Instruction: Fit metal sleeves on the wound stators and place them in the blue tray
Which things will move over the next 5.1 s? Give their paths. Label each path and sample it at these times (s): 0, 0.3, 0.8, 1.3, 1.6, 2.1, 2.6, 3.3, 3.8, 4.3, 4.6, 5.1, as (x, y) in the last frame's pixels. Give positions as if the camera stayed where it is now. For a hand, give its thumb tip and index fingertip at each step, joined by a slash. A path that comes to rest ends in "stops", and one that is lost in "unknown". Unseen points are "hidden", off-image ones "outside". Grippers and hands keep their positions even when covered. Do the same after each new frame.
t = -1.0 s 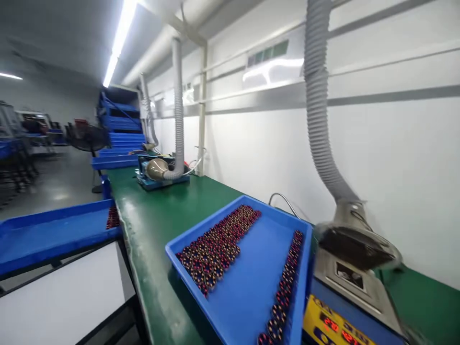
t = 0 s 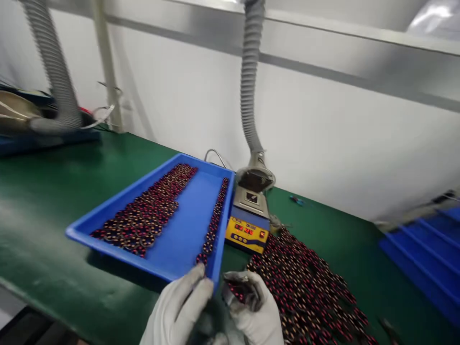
red-wound stator with metal sleeve: (237, 292) (244, 307) (245, 309) (243, 298) (245, 307) hidden hidden (248, 306) (249, 302) (253, 303) (249, 311) (247, 313)
left hand: (215, 314)/(213, 276) (252, 313)/(249, 292) (236, 319)/(243, 299) (235, 308)/(241, 291) (251, 314)/(256, 290) (260, 324)/(266, 302) (245, 291)/(254, 291) (249, 284)/(245, 300) (233, 290)/(244, 297) (239, 268)/(242, 267) (239, 290)/(236, 285) (249, 284)/(243, 276)
right hand: (221, 303)/(234, 283) (241, 326)/(252, 294) (278, 297)/(268, 295) (258, 293)/(255, 279) (249, 300)/(231, 278) (261, 307)/(244, 282) (261, 302)/(245, 277) (257, 296)/(232, 286) (254, 300)/(239, 282) (244, 312)/(265, 304) (240, 323)/(261, 313) (236, 327)/(257, 317)

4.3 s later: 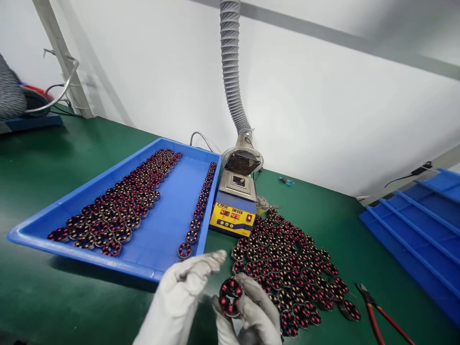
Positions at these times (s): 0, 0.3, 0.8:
red-wound stator with metal sleeve: (231, 297) (227, 304) (224, 309)
left hand: (212, 263)/(219, 259) (218, 283)/(215, 278) (225, 279)/(221, 268)
right hand: (223, 305)/(242, 300) (219, 315)/(239, 308) (214, 321)/(235, 313)

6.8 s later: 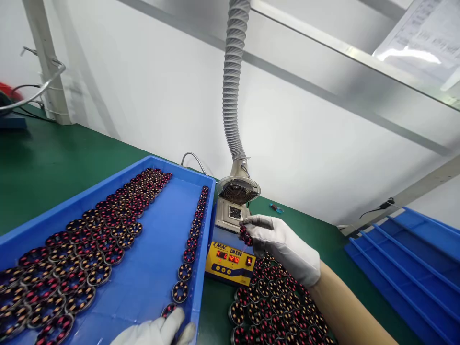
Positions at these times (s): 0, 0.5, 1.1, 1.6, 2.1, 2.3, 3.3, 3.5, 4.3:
red-wound stator with metal sleeve: (247, 234) (161, 226) hidden hidden hidden hidden hidden hidden hidden
copper-wound stator with metal sleeve: hidden hidden hidden (236, 306) outside outside outside outside hidden
right hand: (244, 229)/(240, 224) (153, 235)/(160, 221) (175, 234)/(166, 222) (227, 322)/(225, 317) outside/(221, 328) outside outside outside outside

